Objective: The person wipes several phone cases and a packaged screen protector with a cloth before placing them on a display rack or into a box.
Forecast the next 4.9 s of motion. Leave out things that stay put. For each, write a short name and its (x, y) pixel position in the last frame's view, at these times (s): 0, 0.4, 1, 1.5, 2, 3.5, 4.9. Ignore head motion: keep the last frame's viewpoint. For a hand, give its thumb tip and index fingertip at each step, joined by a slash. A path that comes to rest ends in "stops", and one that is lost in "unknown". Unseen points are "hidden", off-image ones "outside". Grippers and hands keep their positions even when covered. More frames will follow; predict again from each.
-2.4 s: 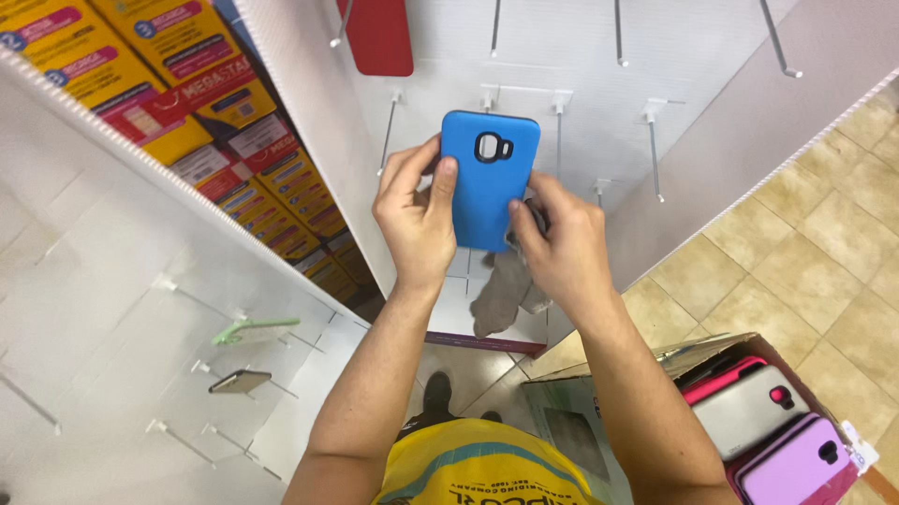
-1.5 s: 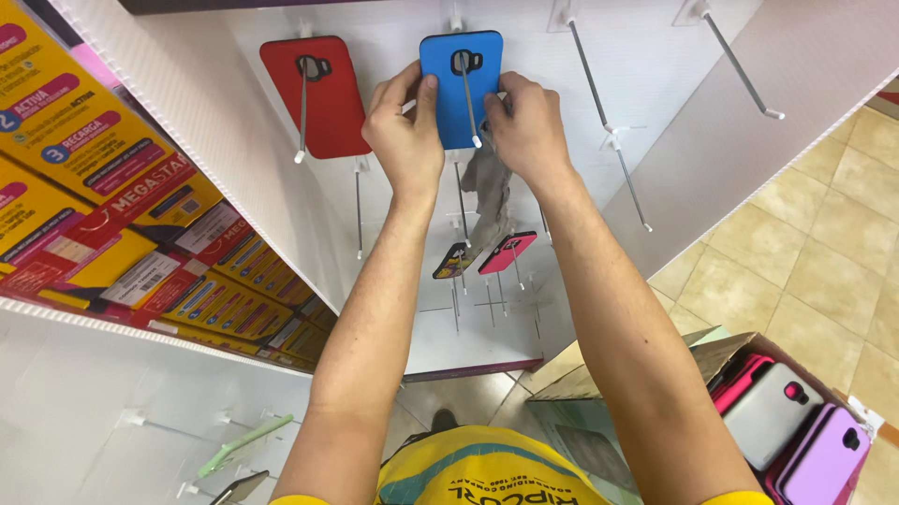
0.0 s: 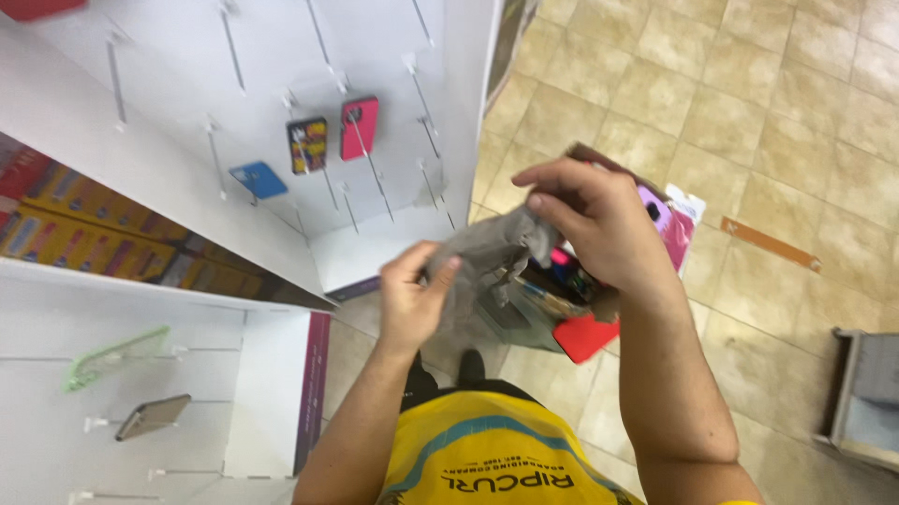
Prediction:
grey cloth: (485, 257) (437, 294) (467, 376) (607, 360) (574, 318) (697, 249) (356, 264)
lilac phone case: (652, 209) (652, 209) (652, 209) (652, 209) (623, 236) (691, 262) (315, 192)
left hand: (464, 261)/(459, 273) (412, 288)/(402, 269) (448, 371)/(429, 360) (590, 345)/(575, 320) (575, 304)/(560, 276) (668, 286)/(650, 272) (299, 231)/(261, 175)
right hand: (533, 203)/(523, 181) (560, 263)/(542, 239) (811, 284)/(793, 279) (649, 247)/(661, 229) (618, 228)/(641, 190) (703, 238)/(719, 223) (345, 277)/(355, 267)

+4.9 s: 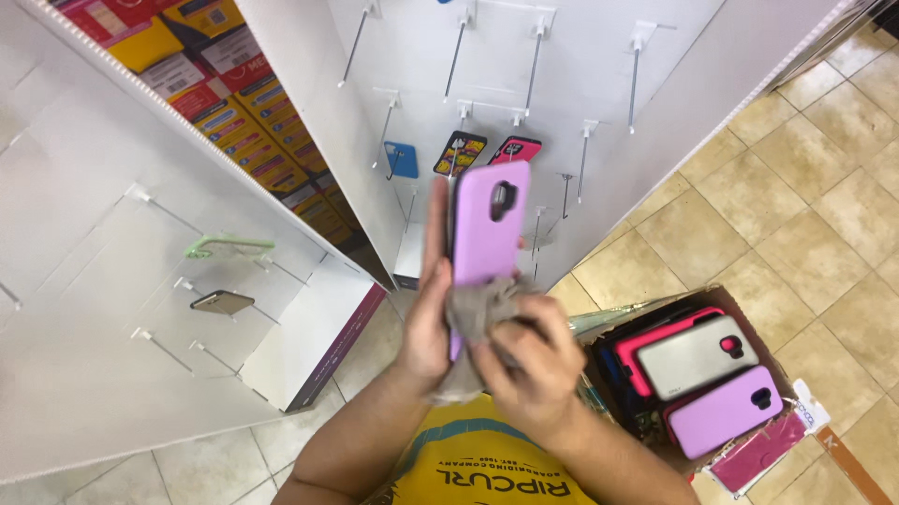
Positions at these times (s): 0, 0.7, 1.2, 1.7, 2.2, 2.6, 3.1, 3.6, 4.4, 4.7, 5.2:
grey cloth: (478, 320) (404, 275) (440, 216) (455, 216) (415, 248) (394, 251) (409, 297) (435, 273) (471, 234) (440, 216) (462, 198)
lilac phone case: (486, 252) (432, 202) (420, 210) (418, 219) (408, 193) (394, 187) (370, 174) (384, 178) (403, 188) (422, 185) (428, 185)
left hand: (446, 265)/(436, 195) (394, 207)/(410, 149) (435, 259)/(425, 184) (408, 241)/(454, 189) (375, 213)/(400, 148) (353, 194)/(370, 127) (319, 167)/(394, 126) (330, 178)/(418, 155) (347, 195)/(407, 158) (383, 199)/(429, 145) (409, 208)/(435, 150)
right hand: (462, 326)/(476, 323) (399, 277)/(402, 268) (433, 211)/(435, 206) (448, 200)/(457, 190) (415, 244)/(424, 242) (393, 246)/(399, 247) (403, 316)/(404, 300) (427, 269)/(433, 265) (465, 230)/(477, 219) (404, 227)/(425, 224) (434, 202)/(455, 210)

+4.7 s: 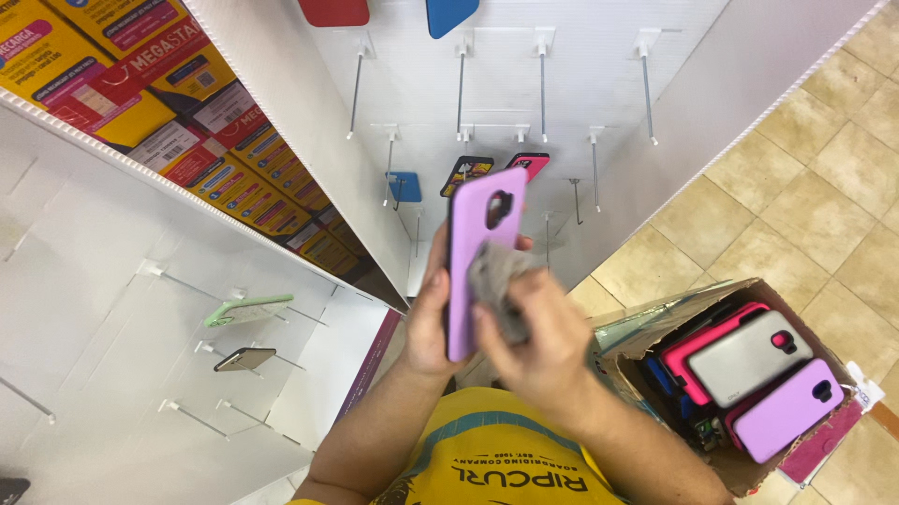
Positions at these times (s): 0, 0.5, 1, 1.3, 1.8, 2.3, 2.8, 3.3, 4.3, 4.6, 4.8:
grey cloth: (501, 285) (521, 260) (532, 254) (478, 302) (488, 282) (514, 250) (505, 246) (438, 322) (438, 346) (515, 280) (507, 293)
lilac phone case: (482, 258) (494, 262) (503, 266) (477, 248) (487, 256) (498, 271) (474, 252) (451, 238) (442, 242) (431, 248) (465, 253)
left hand: (438, 274)/(470, 204) (468, 281)/(478, 209) (479, 293)/(489, 212) (436, 262)/(457, 191) (446, 278)/(462, 201) (464, 288)/(473, 213) (436, 262)/(442, 198) (401, 243)/(452, 213) (391, 235)/(437, 207) (370, 247)/(413, 197) (410, 263)/(433, 248)
right hand: (465, 301)/(487, 295) (491, 269)/(514, 273) (512, 256)/(523, 264) (457, 317)/(466, 323) (468, 302)/(475, 303) (494, 265)/(500, 267) (495, 266)/(504, 271) (442, 334)/(441, 340) (468, 371)/(453, 369) (512, 289)/(505, 248) (485, 280)/(476, 244)

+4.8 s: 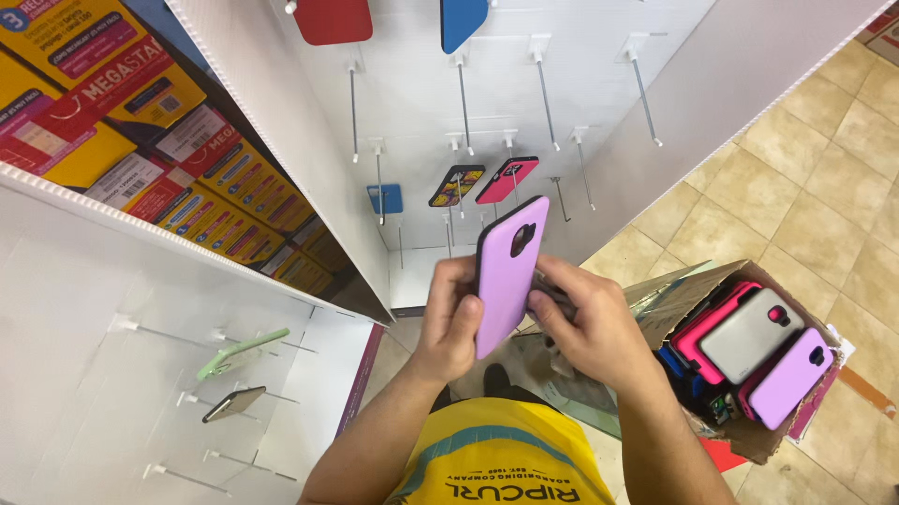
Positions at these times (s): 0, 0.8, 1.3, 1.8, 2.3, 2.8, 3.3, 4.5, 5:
blue phone case: (464, 21) (464, 21) (464, 21) outside (486, 24) (490, 76) (515, 172) (510, 188) (491, 194)
grey cloth: (558, 311) (646, 134) (613, 79) (615, 135) (616, 175) (591, 190) (586, 226) (559, 184) (564, 245)
lilac phone case: (507, 275) (614, 47) outside (582, 5) stops
left hand: (473, 297)/(488, 277) (569, 47)/(576, 31) outside (440, 21)/outside (458, 55)/(468, 33) (443, 103)/(464, 108) (464, 204)/(474, 165) (462, 221)/(474, 178) (443, 216)/(461, 182)
right hand: (531, 301)/(517, 264) (655, 68)/(640, 49) outside (618, 76)/(609, 71) (618, 123)/(605, 120) (585, 147)/(569, 143) (577, 175)/(581, 152) (544, 215)/(538, 201) (564, 260)/(558, 250)

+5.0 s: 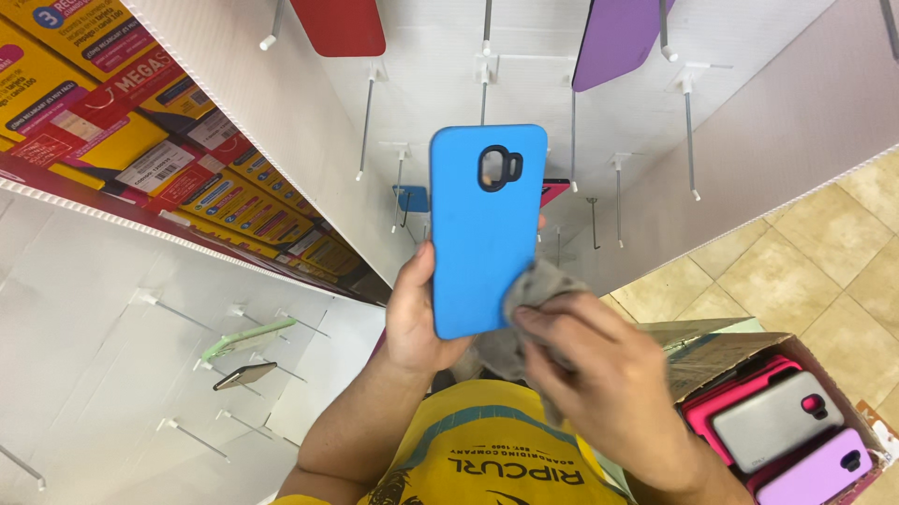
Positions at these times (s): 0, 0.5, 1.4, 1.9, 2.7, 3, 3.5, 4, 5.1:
blue phone case: (485, 229) (492, 243) (484, 96) (480, 5) (491, 36) stops
grey cloth: (530, 316) (522, 260) (520, 194) (499, 121) (491, 267) (514, 330) (673, 453) outside outside
left hand: (425, 250)/(456, 212) (438, 266)/(462, 220) (425, 110)/(431, 79) (437, 3)/outside (435, 207)/(448, 199) (486, 278)/(498, 282) (665, 402)/(668, 413) (746, 483)/(759, 482) outside
right hand: (528, 332)/(521, 321) (500, 295)/(490, 279) (539, 145)/(530, 97) (522, 51)/outside (501, 244)/(491, 206) (533, 315)/(526, 278) (697, 455)/(708, 418) outside outside

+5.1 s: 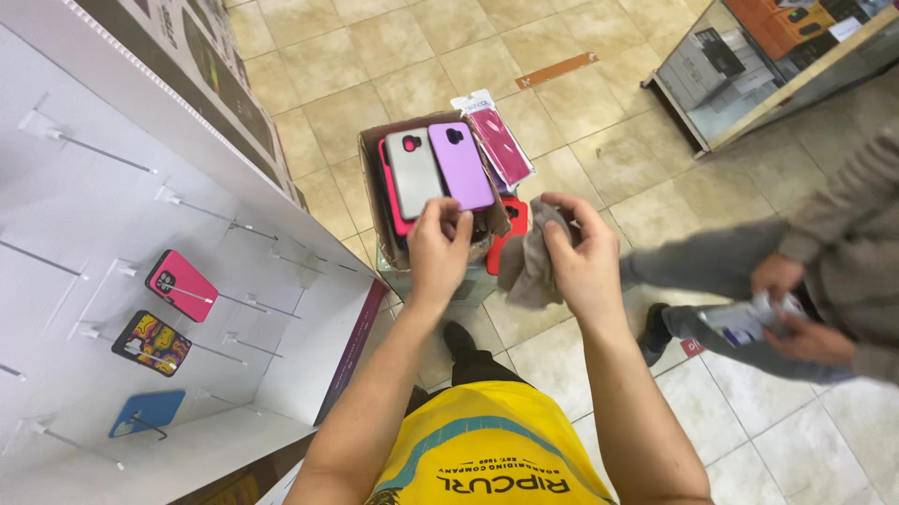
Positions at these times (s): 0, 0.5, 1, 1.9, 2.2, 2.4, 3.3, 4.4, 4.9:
grey cloth: (534, 261) (507, 182) (469, 166) (182, 353) (119, 276) (160, 353) (162, 340) (235, 274) (288, 302)
lilac phone case: (461, 166) (462, 168) (450, 186) (153, 304) (185, 307) (150, 312) (159, 339) (180, 308) (226, 347)
left hand: (469, 216)/(462, 210) (461, 181)/(443, 187) (440, 195)/(436, 195) (125, 384)/(112, 338) (164, 356)/(144, 322) (134, 385)/(107, 348) (145, 398)/(116, 358) (201, 345)/(149, 317) (97, 419)/(99, 318)
right hand: (547, 224)/(540, 196) (508, 148)/(499, 131) (470, 134)/(455, 113) (196, 370)/(192, 338) (128, 283)/(131, 261) (179, 372)/(174, 353) (173, 350)/(187, 329) (220, 288)/(210, 289) (266, 284)/(275, 302)

